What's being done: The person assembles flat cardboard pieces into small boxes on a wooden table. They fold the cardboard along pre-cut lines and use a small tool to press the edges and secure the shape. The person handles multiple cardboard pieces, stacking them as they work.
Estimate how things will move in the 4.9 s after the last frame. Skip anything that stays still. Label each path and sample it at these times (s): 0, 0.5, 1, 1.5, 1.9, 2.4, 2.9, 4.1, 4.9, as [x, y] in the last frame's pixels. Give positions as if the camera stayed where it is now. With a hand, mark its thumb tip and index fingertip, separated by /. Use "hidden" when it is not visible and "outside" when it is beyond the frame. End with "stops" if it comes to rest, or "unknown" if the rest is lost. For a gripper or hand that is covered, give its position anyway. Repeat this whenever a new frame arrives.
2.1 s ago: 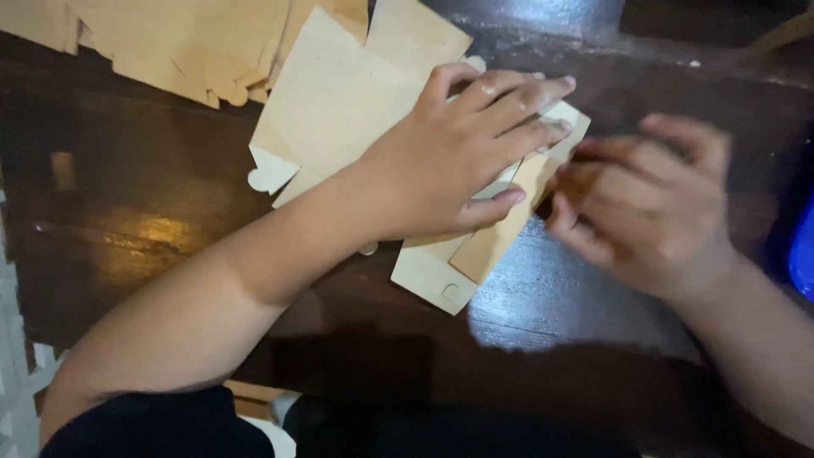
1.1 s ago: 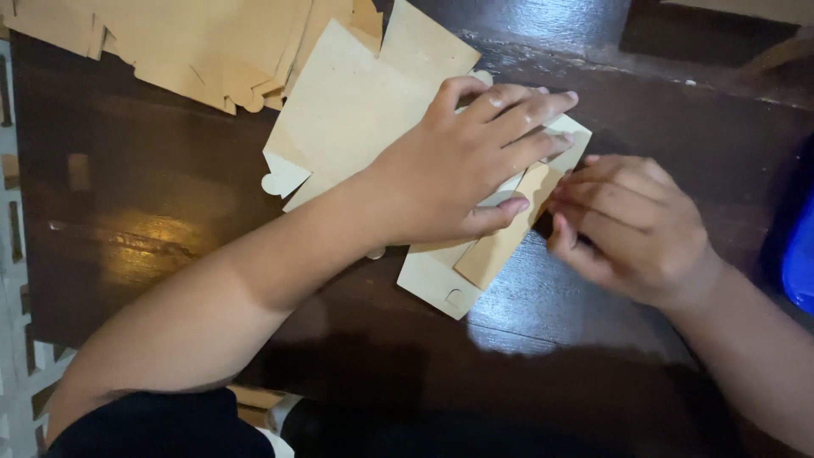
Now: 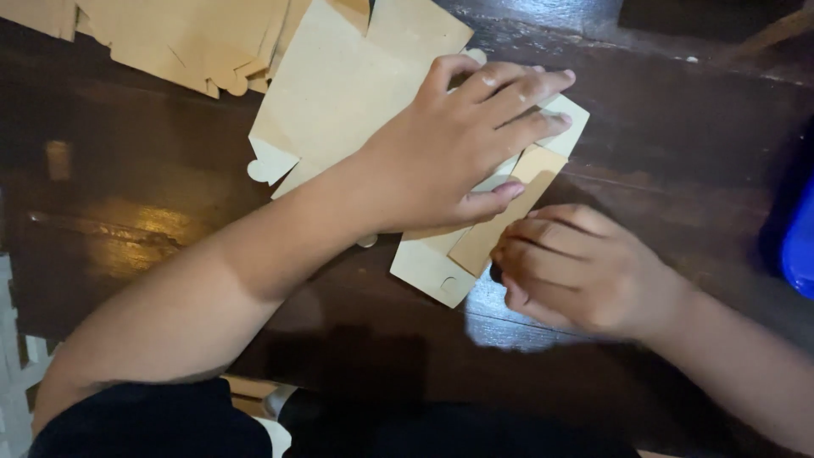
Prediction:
flat die-cut cardboard box blank with pale inner side: [417, 146] [417, 148] [417, 146] [419, 151] [407, 158] [411, 167] [419, 161] stops
left hand: [523, 185]/[561, 122] [522, 188]/[558, 124] [523, 192]/[557, 126] [532, 183]/[568, 127] [552, 147]/[576, 101] [555, 139]/[562, 104] [550, 159]/[558, 169] [539, 136]/[491, 176] [578, 152]/[568, 150]
right hand: [505, 271]/[500, 258] [538, 217]/[531, 225] [528, 217]/[526, 216] [551, 185]/[563, 195] [543, 210]/[544, 196] [509, 313]/[491, 289] [540, 247]/[525, 216] [529, 262]/[503, 239] [510, 297]/[488, 266]

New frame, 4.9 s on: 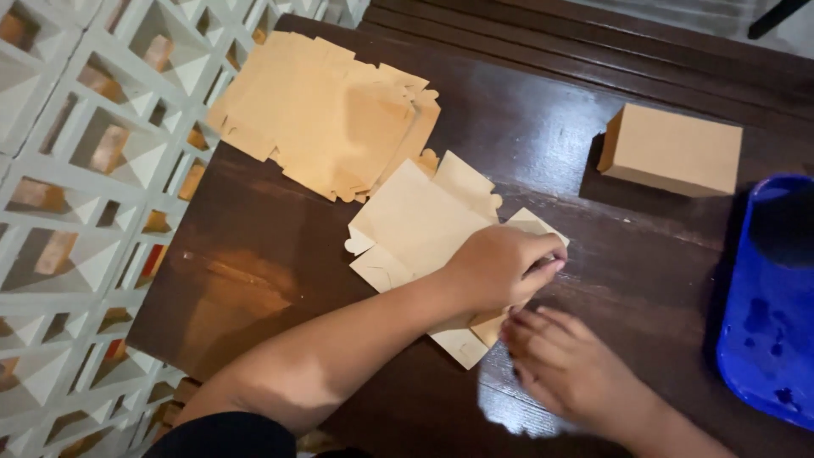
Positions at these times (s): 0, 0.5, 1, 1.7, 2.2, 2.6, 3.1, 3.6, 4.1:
left hand: [559, 264]/[554, 265] [561, 263]/[537, 275] [550, 233]/[568, 195] [530, 231]/[562, 191] [547, 223]/[558, 192] [527, 235]/[534, 224] [541, 248]/[560, 249] [548, 262]/[554, 266] [547, 267]/[552, 269]
right hand: [514, 369]/[498, 339] [546, 322]/[535, 298] [530, 342]/[512, 318] [521, 357]/[504, 330] [543, 327]/[528, 299] [545, 324]/[530, 295] [530, 346]/[514, 318] [538, 335]/[523, 310] [542, 326]/[526, 305]

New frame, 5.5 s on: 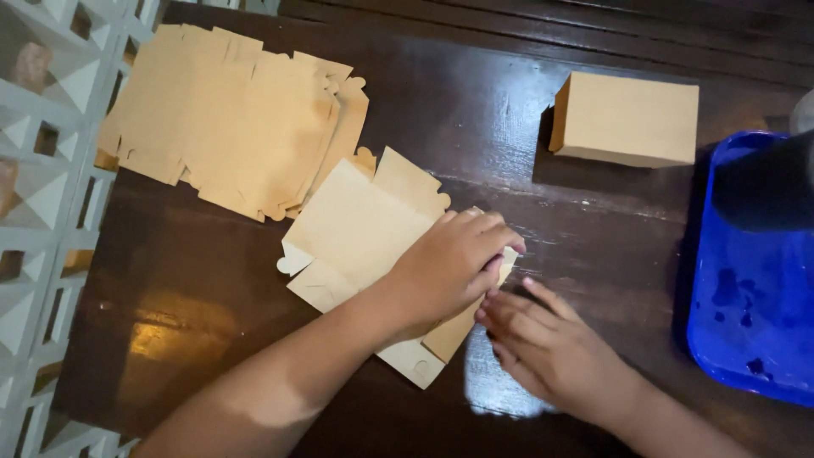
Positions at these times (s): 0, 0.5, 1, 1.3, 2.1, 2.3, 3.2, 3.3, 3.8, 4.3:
right hand: [494, 348]/[476, 318] [498, 342]/[481, 318] [516, 309]/[501, 278] [462, 401]/[445, 356] [483, 370]/[464, 337] [512, 320]/[494, 295] [468, 397]/[453, 355] [480, 373]/[462, 341] [472, 385]/[453, 346] [468, 395]/[451, 358]

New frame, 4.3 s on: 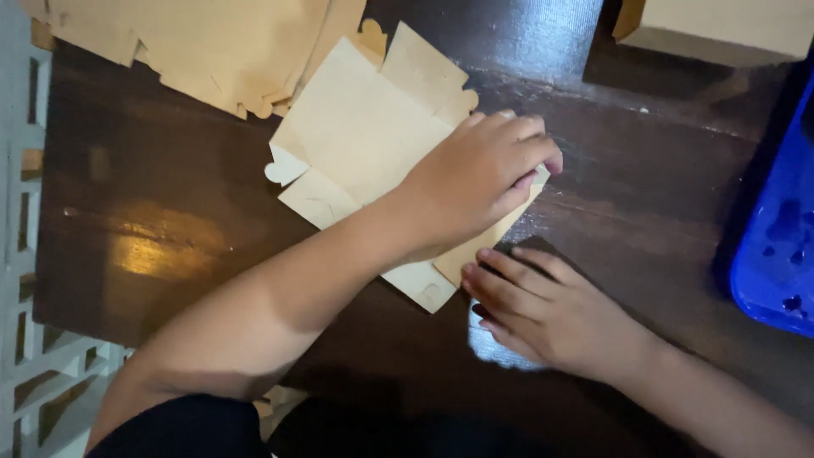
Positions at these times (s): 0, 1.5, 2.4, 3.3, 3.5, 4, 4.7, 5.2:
right hand: [479, 322]/[465, 284] [512, 280]/[491, 251] [499, 300]/[480, 265] [502, 286]/[494, 238] [526, 255]/[522, 212] [510, 277]/[500, 237] [514, 272]/[503, 239] [493, 311]/[478, 271]

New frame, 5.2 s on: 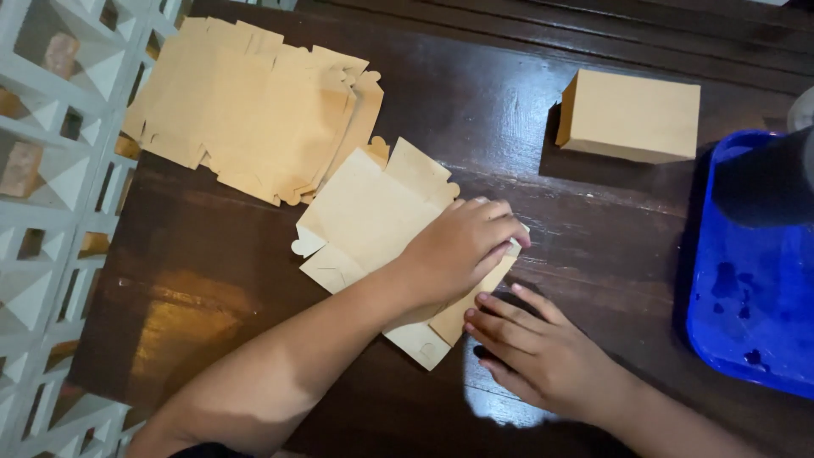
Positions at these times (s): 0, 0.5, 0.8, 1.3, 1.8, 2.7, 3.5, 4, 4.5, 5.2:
right hand: [482, 366]/[466, 328] [509, 326]/[489, 300] [488, 351]/[470, 315] [481, 373]/[466, 338] [515, 308]/[503, 287] [508, 326]/[488, 299] [489, 359]/[474, 316] [507, 313]/[503, 270] [506, 321]/[493, 283] [509, 316]/[496, 291]

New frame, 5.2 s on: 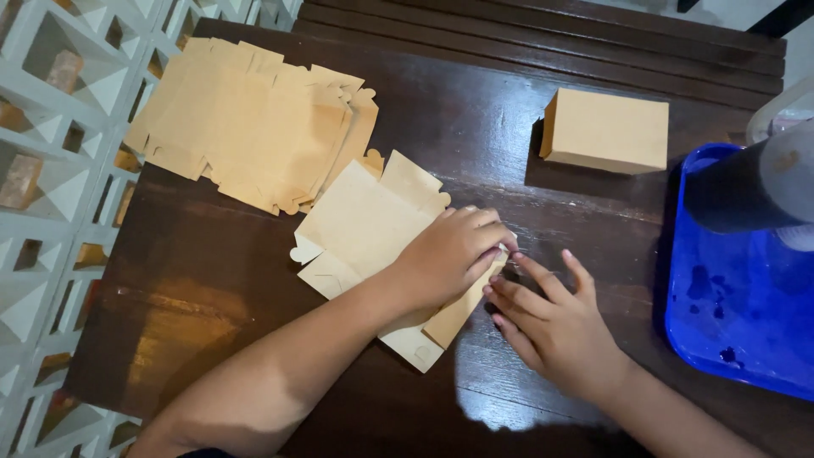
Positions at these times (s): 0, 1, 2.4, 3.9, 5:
right hand: [499, 318]/[486, 294] [486, 354]/[471, 321] [487, 337]/[475, 307] [498, 317]/[483, 292] [476, 359]/[460, 327]

